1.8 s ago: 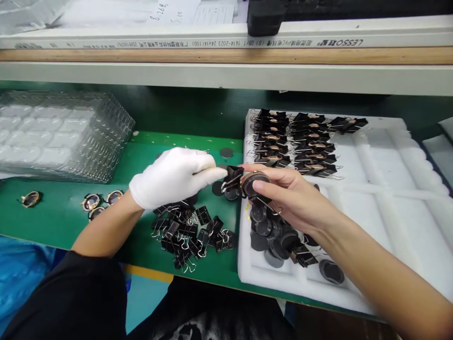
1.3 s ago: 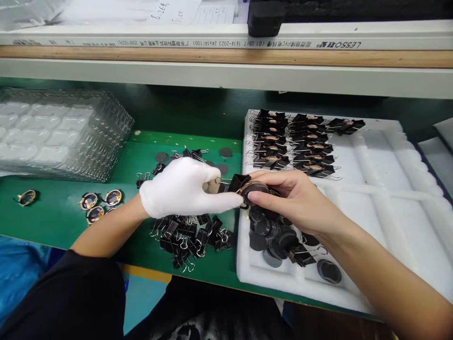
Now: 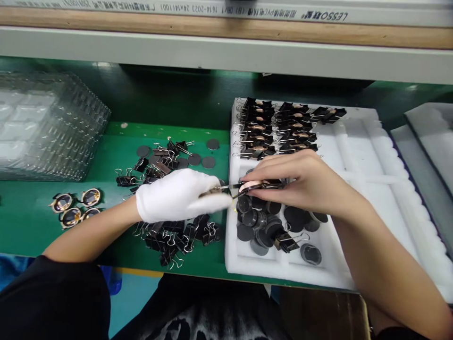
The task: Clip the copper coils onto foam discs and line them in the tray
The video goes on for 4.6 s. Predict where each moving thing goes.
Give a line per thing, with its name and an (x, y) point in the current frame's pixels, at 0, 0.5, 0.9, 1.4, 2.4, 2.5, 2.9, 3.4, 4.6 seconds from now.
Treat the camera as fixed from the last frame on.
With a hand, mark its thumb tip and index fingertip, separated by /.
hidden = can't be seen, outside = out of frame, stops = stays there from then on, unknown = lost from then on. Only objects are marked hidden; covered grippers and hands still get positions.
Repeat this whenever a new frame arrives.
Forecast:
copper ring case: (251, 186) (239, 175) (240, 179) (364, 111) (333, 121) stops
black foam disc: (251, 190) (239, 180) (240, 183) hidden hidden hidden hidden hidden hidden
black binder clip: (236, 189) (224, 179) (225, 179) (344, 111) (323, 123) stops
black binder clip: (272, 184) (259, 177) (262, 181) (385, 108) (343, 120) stops
copper ring case: (92, 215) (92, 215) (92, 215) (92, 215) (92, 215) (92, 215) (89, 220) (112, 214) (253, 146)
black foam disc: hidden hidden hidden hidden hidden hidden hidden (283, 188) (251, 150)
left hand: (228, 197)/(208, 205) (221, 171)/(201, 189) (225, 184)/(217, 186) (211, 187)/(220, 157) (111, 173)/(122, 154) (97, 186)/(94, 164) (103, 227)/(79, 214) (123, 216)/(110, 207) (197, 120)/(197, 121)
right hand: (249, 194)/(238, 190) (241, 192)/(236, 156) (236, 190)/(235, 189) (350, 117)/(349, 108) unknown

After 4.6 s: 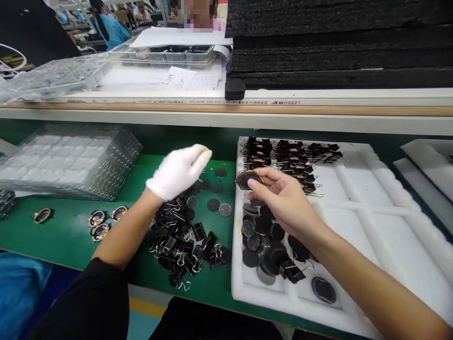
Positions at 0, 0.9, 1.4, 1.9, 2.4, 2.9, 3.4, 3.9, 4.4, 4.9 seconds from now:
copper ring case: (248, 179) (235, 197) (231, 206) (238, 224) (251, 189) (256, 181) (250, 185) (248, 190) (248, 192) (245, 197)
black foam disc: (249, 181) (237, 200) (232, 210) (243, 200) (253, 189) (259, 181) (254, 184) (252, 190) (251, 191) (250, 197)
black binder clip: hidden (234, 181) (237, 188) (232, 208) (239, 187) (245, 174) (253, 170) (251, 175) (249, 177) (253, 183)
black binder clip: hidden hidden hidden hidden hidden hidden hidden hidden (190, 182) (233, 192)
left hand: (209, 158)/(210, 157) (226, 192)/(232, 193) (229, 189)/(221, 194) (232, 217)/(205, 208) (228, 190)/(212, 203) (207, 163)/(205, 175) (195, 185)/(185, 185) (197, 182)/(185, 187) (182, 179)/(174, 184) (219, 179)/(211, 191)
right hand: (245, 182)/(245, 178) (233, 202)/(233, 194) (232, 211)/(225, 207) (243, 227)/(235, 231) (248, 192)/(249, 181) (254, 183)/(256, 171) (250, 183)/(256, 182) (248, 188)/(246, 182) (247, 188)/(246, 183) (246, 196)/(243, 185)

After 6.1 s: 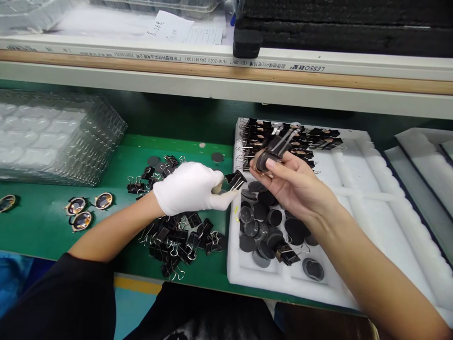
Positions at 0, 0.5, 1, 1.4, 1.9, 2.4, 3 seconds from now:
copper ring case: (263, 162) (256, 168) (257, 172) (267, 176) (317, 177) (401, 139) (356, 145)
black foam disc: (266, 162) (258, 169) (256, 173) (264, 183) (273, 178) (355, 145) hidden
black binder clip: (276, 147) (270, 155) (268, 161) (289, 173) (315, 178) outside (445, 149)
black binder clip: (236, 180) (244, 181) (245, 180) (247, 178) (282, 175) (404, 135) (363, 146)
left hand: (234, 195)/(206, 193) (239, 196)/(212, 197) (240, 197)/(214, 201) (239, 169)/(234, 199) (260, 172)/(250, 175) (357, 139)/(331, 145) (331, 147)/(318, 138)
right hand: (261, 163)/(265, 154) (255, 169)/(262, 153) (250, 175)/(258, 162) (256, 183)/(273, 170) (283, 184)/(273, 174) (367, 145)/(369, 135) (349, 154)/(340, 148)

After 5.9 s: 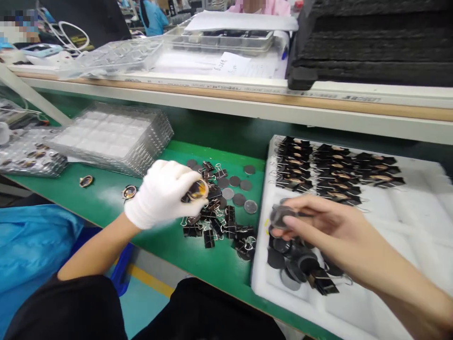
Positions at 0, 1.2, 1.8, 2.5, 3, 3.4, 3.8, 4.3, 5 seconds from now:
copper ring case: (196, 191) (288, 183) (298, 184) (293, 189) (291, 200) (294, 198) (303, 190) (301, 195) (301, 198)
black foam disc: (282, 217) (292, 183) (300, 184) (296, 189) (294, 200) (297, 197) (306, 191) (303, 196) (307, 197)
black binder clip: hidden hidden hidden (244, 191) (282, 187) (280, 184) (284, 191) (284, 195) (312, 181)
left hand: (200, 196)/(198, 180) (240, 203)/(236, 191) (243, 196)/(244, 192) (247, 192)/(230, 191) (274, 202)/(249, 186) (269, 194)/(246, 189) (276, 200)/(249, 196) (275, 205)/(253, 201) (255, 185)/(232, 186)
right hand: (284, 218)/(281, 218) (288, 183)/(288, 179) (293, 184)/(291, 177) (288, 191)/(285, 182) (286, 203)/(282, 197) (292, 195)/(291, 191) (295, 191)/(291, 186) (293, 198)/(289, 192) (303, 193)/(295, 182)

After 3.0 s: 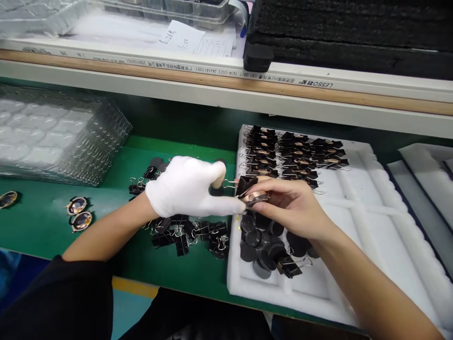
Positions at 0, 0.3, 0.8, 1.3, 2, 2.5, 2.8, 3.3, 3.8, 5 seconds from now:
copper ring case: (256, 197) (258, 195) (267, 184) (266, 189) (267, 193) (232, 208) (226, 213) (235, 222) (238, 234) (250, 220)
black foam disc: (257, 200) (260, 196) (269, 186) (266, 191) (270, 193) hidden hidden hidden hidden hidden
black binder clip: (246, 185) (244, 182) (249, 188) (249, 192) (273, 176) (233, 204) (224, 215) (234, 222) (237, 232) (259, 208)
black binder clip: hidden hidden hidden hidden (221, 191) (225, 172) (225, 182) (230, 185) (234, 195) (241, 171)
left hand: (239, 203)/(213, 187) (235, 193)/(210, 191) (241, 198)/(215, 198) (242, 203)/(220, 202) (221, 184)/(197, 188) (216, 153)/(204, 167) (220, 166)/(203, 183) (225, 168)/(204, 181) (236, 182)/(210, 184) (230, 157)/(218, 170)
right hand: (249, 204)/(246, 198) (256, 194)/(254, 189) (259, 187)/(256, 182) (258, 195)/(255, 188) (266, 190)/(259, 177) (232, 217)/(229, 206) (235, 221)/(223, 216) (246, 228)/(231, 225) (248, 233)/(231, 231) (251, 230)/(242, 210)

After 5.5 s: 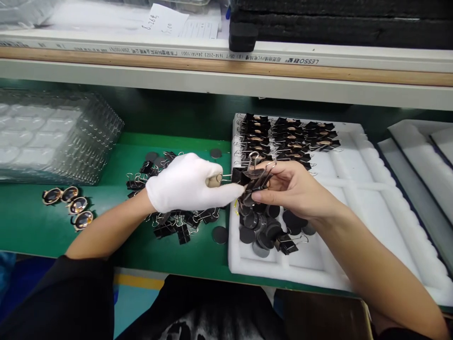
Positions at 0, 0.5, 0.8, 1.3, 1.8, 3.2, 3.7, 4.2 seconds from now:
copper ring case: (249, 195) (265, 154) (262, 159) (254, 166) (292, 164) (327, 151) stops
black foam disc: (251, 195) (267, 155) (263, 160) (253, 167) (284, 168) hidden hidden hidden
black binder clip: (259, 180) (285, 146) (278, 150) (273, 166) (310, 161) (337, 151) stops
black binder clip: (239, 177) (247, 164) (247, 166) (235, 165) (276, 166) (317, 152) stops
copper ring case: (84, 220) (84, 220) (84, 220) (84, 220) (84, 220) (84, 220) (83, 226) (169, 182)
left hand: (231, 188)/(202, 188) (231, 179)/(215, 190) (237, 179)/(221, 190) (226, 152)/(228, 169) (232, 179)/(243, 152) (85, 198)/(77, 182) (100, 220)/(76, 217) (164, 171)/(174, 167)
right hand: (251, 200)/(247, 177) (264, 151)/(270, 152) (259, 156)/(266, 152) (268, 169)/(257, 143) (291, 167)/(282, 161) unknown

